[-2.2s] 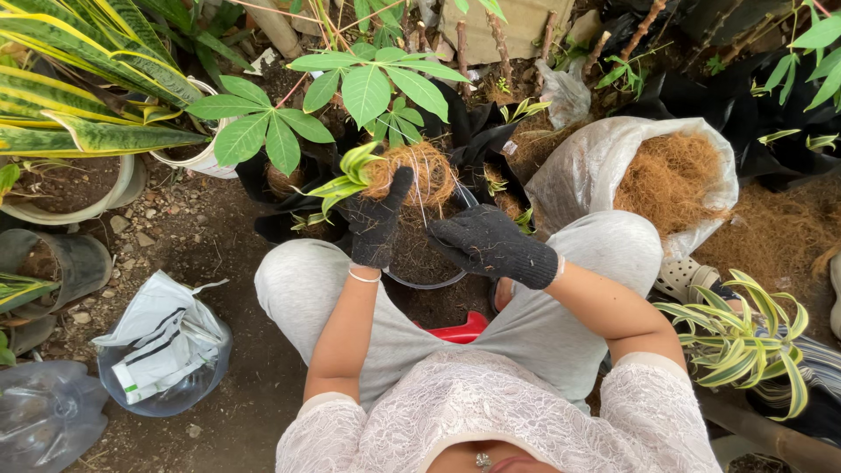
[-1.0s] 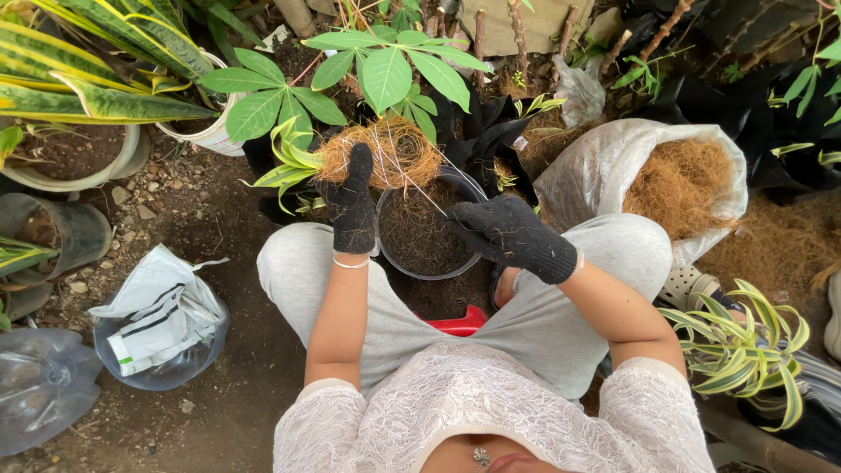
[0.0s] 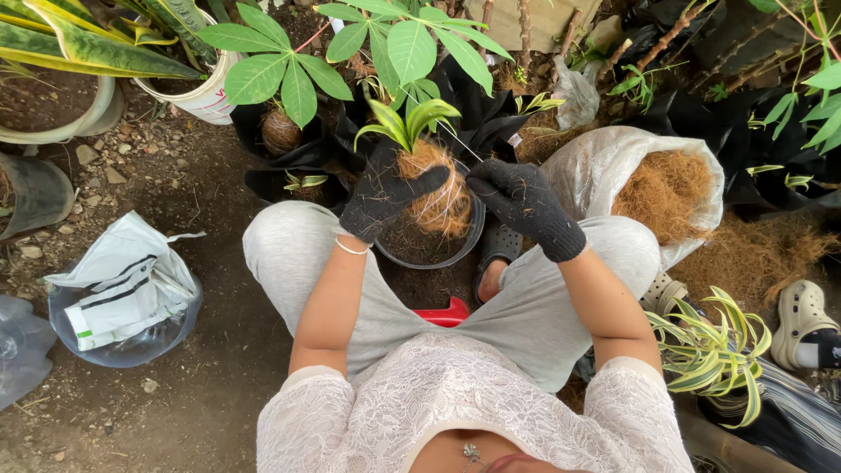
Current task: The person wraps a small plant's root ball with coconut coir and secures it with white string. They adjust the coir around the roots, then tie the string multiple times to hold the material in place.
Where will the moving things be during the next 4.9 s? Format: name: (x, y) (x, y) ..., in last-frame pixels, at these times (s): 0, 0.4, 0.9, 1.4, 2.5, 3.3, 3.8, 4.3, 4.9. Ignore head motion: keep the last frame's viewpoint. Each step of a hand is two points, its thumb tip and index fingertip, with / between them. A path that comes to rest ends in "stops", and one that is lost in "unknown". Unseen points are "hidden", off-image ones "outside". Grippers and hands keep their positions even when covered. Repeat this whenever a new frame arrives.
small plant with coir-wrapped root ball: (431, 184) (415, 163) (406, 157) (429, 185) (412, 184) (410, 180) (405, 163) (409, 160) (421, 176)
white string: (461, 143) (458, 158) (426, 176) (462, 135) (423, 190) (458, 138) (476, 150) (429, 190) (459, 139)
left hand: (443, 178)/(432, 157) (423, 149)/(402, 137) (376, 135)/(379, 121) (433, 170)/(423, 146) (384, 149)/(404, 146) (402, 173)/(402, 157) (392, 176)/(389, 158) (384, 164)/(380, 147) (403, 173)/(402, 152)
right hand: (472, 185)/(471, 175) (459, 202)/(459, 189) (447, 209)/(449, 198) (475, 173)/(474, 165) (450, 232)/(443, 219) (474, 183)/(469, 172) (464, 182)/(466, 170) (434, 216)/(427, 200) (478, 166)/(475, 157)

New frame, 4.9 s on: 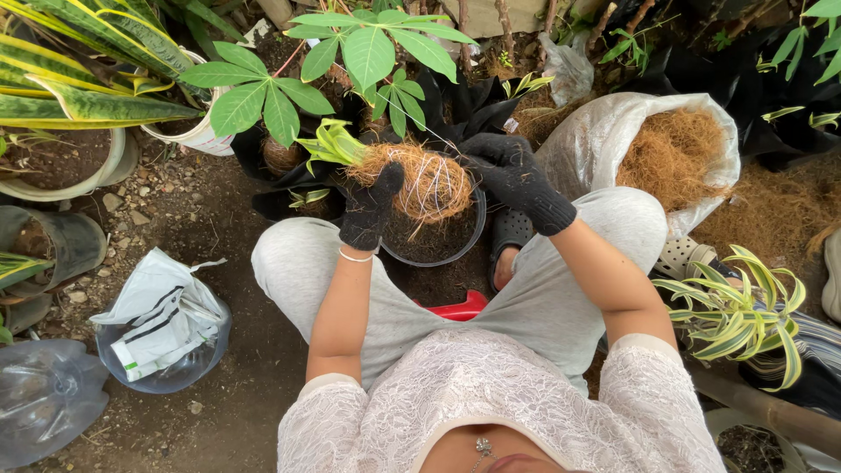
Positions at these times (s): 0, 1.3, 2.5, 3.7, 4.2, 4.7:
small plant with coir-wrapped root ball: (414, 180) (387, 157) (407, 165) (409, 170) (397, 164) (391, 164)
white string: (440, 139) (407, 170) (432, 161) (447, 130) (458, 137) (454, 149)
left hand: (396, 179)/(391, 160) (361, 159)/(359, 142) (392, 175)/(385, 159) (389, 166)/(385, 146) (370, 170)/(364, 149) (360, 168)/(366, 150)
right hand: (462, 163)/(459, 155) (436, 210)/(427, 193) (466, 160)/(464, 156) (462, 166)/(459, 150) (458, 181)/(453, 160) (448, 188)/(443, 161)

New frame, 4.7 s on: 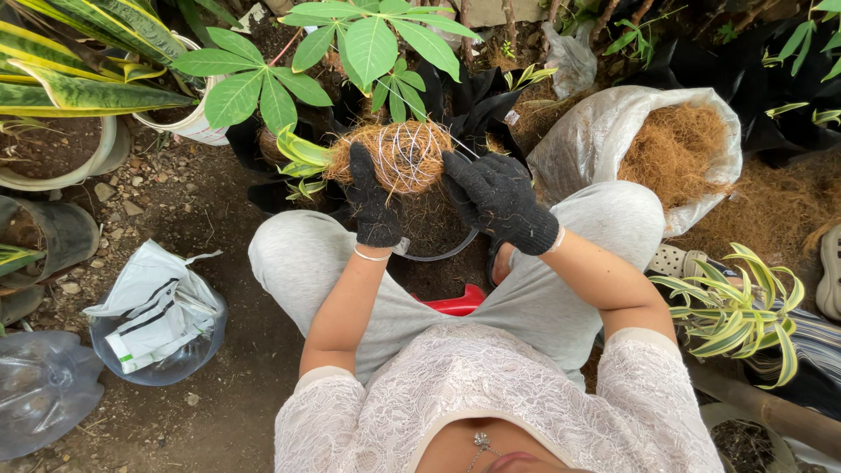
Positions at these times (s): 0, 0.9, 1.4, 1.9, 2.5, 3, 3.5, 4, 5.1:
small plant with coir-wrapped root ball: (392, 156) (413, 173) (426, 190) (422, 158) (398, 144) (350, 133) (350, 127) (340, 136) (336, 146)
white string: (456, 142) (419, 175) (438, 144) (446, 133) (412, 165) (388, 183) (372, 188) (408, 181) (401, 208)
left hand: (360, 161)/(366, 142) (367, 156)/(402, 142) (405, 171)/(408, 153) (437, 158)/(416, 133) (377, 148)/(367, 130) (355, 150)/(339, 126) (341, 142)/(334, 120) (337, 153)/(317, 138) (296, 162)/(310, 139)
right hand: (449, 182)/(445, 155) (434, 220)/(430, 194) (453, 179)/(446, 167) (451, 162)/(451, 156) (420, 215)/(408, 191) (430, 231)/(408, 198) (415, 237)/(388, 198) (440, 175)/(445, 114) (444, 166)/(425, 150)

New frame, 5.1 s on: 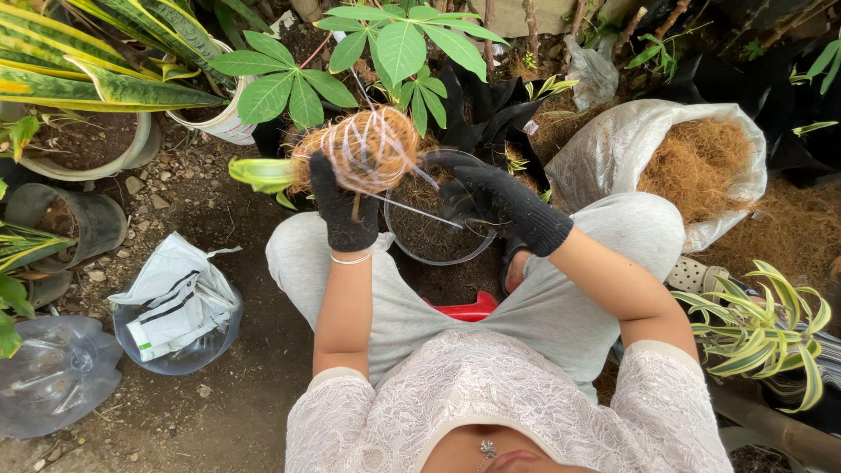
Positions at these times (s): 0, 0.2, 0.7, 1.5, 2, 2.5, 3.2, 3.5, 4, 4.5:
small plant with coir-wrapped root ball: (357, 150) (343, 162) (404, 169) (364, 165) (375, 156) (355, 143) (411, 147) (420, 146) (435, 163) (456, 193)
white string: (418, 212) (411, 211) (427, 175) (471, 191) (480, 157) (489, 168) (420, 164) (425, 184) (441, 171) (485, 158)
left hand: (319, 164)/(334, 141) (304, 162)/(319, 136) (365, 175)/(374, 155) (324, 163)/(338, 144) (337, 155)/(351, 139) (316, 146)/(334, 123) (390, 147)/(388, 133) (400, 146)/(403, 134) (413, 157)/(416, 140) (460, 192)/(444, 158)
right hand: (462, 172)/(443, 156) (470, 158)/(460, 165) (451, 208)/(444, 182) (519, 172)/(567, 92) (569, 131)/(563, 98) (588, 110)/(604, 122) (423, 212)/(416, 171) (429, 216)/(433, 220) (434, 218)/(426, 199) (504, 156)/(493, 153)

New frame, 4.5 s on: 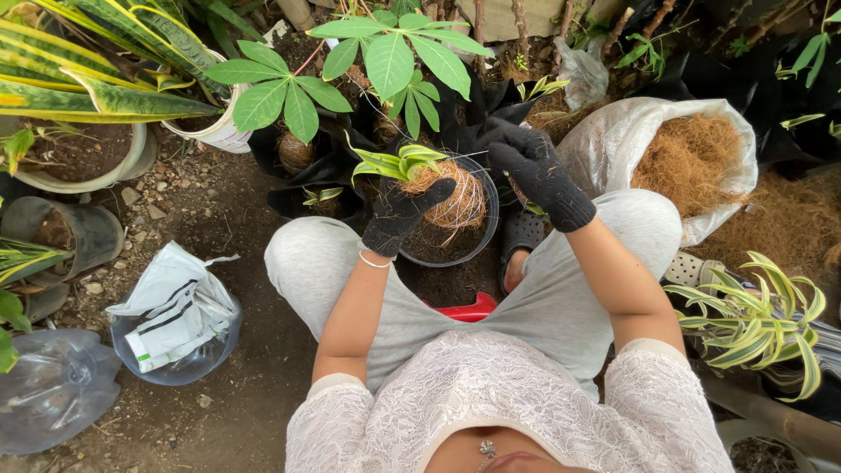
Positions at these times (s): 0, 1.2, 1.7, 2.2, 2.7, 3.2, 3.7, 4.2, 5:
small plant with coir-wrapped root ball: (444, 192) (434, 185) (432, 198) (427, 259) (430, 296) (412, 246) (423, 210) (421, 187) (418, 180)
white string: (470, 155) (459, 165) (457, 174) (431, 261) (450, 234) (433, 167) (442, 187) (432, 165) (432, 172)
left hand: (448, 190)/(431, 157) (440, 169)/(432, 156) (437, 173)/(431, 160) (450, 241)/(454, 218) (446, 277)/(453, 262) (433, 232)/(432, 214) (432, 173)/(432, 159) (408, 156)/(409, 150) (365, 155)/(399, 156)
right hand: (490, 152)/(478, 150) (479, 173)/(477, 182) (477, 193)/(473, 184) (488, 205)/(464, 194) (460, 216)/(450, 198) (467, 202)/(463, 189) (454, 213)/(450, 203) (455, 199)/(453, 199) (438, 237)/(417, 221)

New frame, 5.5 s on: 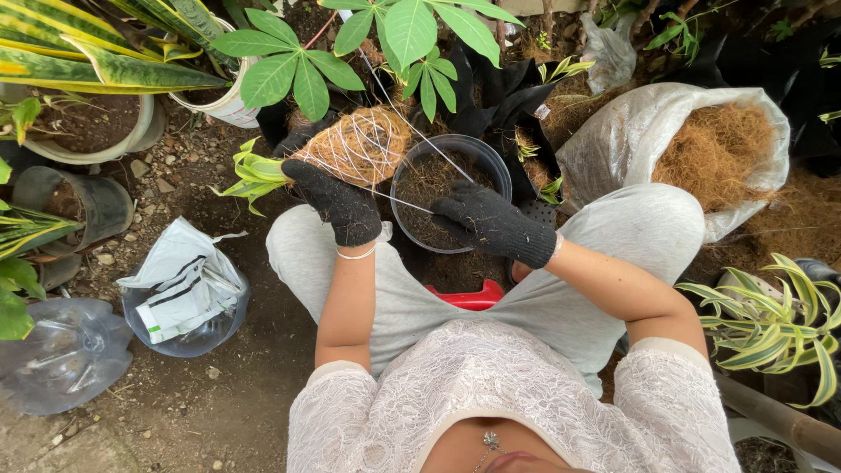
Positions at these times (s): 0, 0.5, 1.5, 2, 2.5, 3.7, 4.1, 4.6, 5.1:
small plant with coir-wrapped root ball: (352, 148) (371, 165) (339, 145) (438, 164) (464, 140) (410, 153) (404, 149) (415, 160) (450, 194)
white string: (405, 202) (412, 221) (420, 151) (435, 165) (471, 143) (443, 173) (439, 186) (426, 206) (449, 193)
left hand: (287, 168)/(309, 135) (301, 154)/(338, 127) (273, 144)/(315, 126) (393, 138)/(423, 131) (390, 144)/(410, 110) (398, 151)/(390, 131) (390, 143)/(376, 126) (399, 152)/(395, 137) (433, 182)/(433, 160)
right hand: (441, 226)/(431, 208) (444, 243)/(434, 227) (541, 100)/(536, 92) (460, 193)/(460, 134) (517, 153)/(506, 146) (465, 171)/(434, 174) (441, 217)/(437, 226) (438, 256)/(428, 238) (453, 195)/(448, 183)

